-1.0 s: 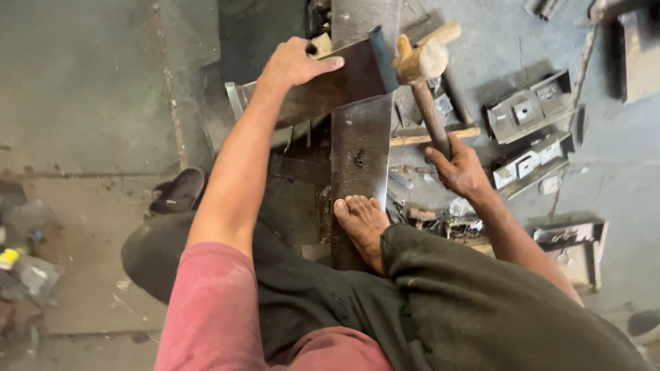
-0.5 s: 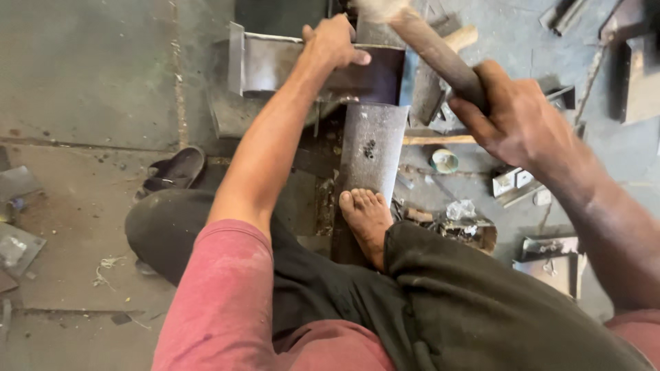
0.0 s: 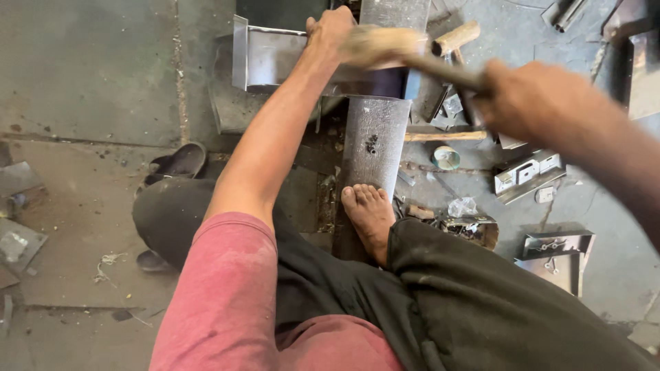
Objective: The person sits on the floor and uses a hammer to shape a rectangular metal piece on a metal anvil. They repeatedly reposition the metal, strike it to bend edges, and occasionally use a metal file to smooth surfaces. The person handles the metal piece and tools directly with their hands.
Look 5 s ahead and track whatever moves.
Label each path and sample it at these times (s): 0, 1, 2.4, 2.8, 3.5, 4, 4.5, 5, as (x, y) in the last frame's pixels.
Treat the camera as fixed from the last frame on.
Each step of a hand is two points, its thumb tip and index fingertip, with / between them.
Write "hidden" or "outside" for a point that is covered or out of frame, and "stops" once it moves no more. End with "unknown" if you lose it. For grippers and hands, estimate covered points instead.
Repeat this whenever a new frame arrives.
bent rectangular sheet metal piece: (325, 64) (271, 63) (281, 57) (332, 36) (298, 17) (304, 15) (275, 30) (260, 33)
wooden mallet: (412, 58) (455, 63) (464, 58) (431, 79) (378, 61) (386, 87) (389, 56) (366, 91)
left hand: (372, 41)/(353, 41) (321, 51)/(298, 29) outside (300, 12)/(299, 14) (330, 38)/(325, 41) (333, 34)/(328, 42) (310, 39)/(301, 48) (308, 39)/(301, 50)
right hand: (471, 104)/(502, 102) (464, 126)/(482, 122) (444, 129)/(453, 136) (428, 144)/(442, 150) (441, 97)/(463, 90) (455, 119)/(480, 109) (429, 115)/(443, 116) (412, 123)/(430, 110)

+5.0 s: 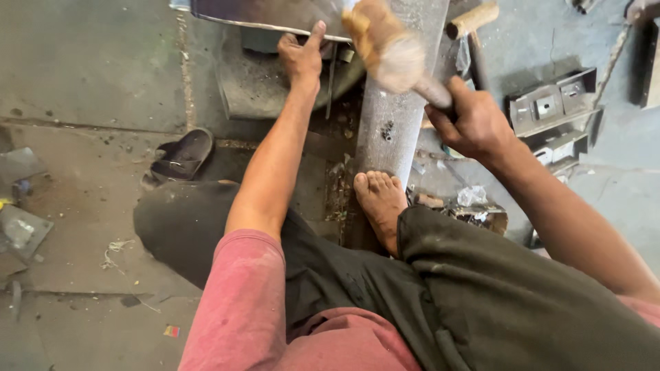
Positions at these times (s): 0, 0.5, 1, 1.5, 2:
bent rectangular sheet metal piece: (270, 12) (361, 15) (373, 27) (418, 21) (473, 13)
wooden mallet: (404, 70) (486, 46) (461, 146) stops
left hand: (320, 18)/(312, 31) outside (365, 15)/(364, 11) outside (451, 17)/outside
right hand: (430, 108)/(448, 95) (460, 107)/(470, 108) (437, 139)/(447, 119) (441, 72)/(449, 45) (532, 28)/outside

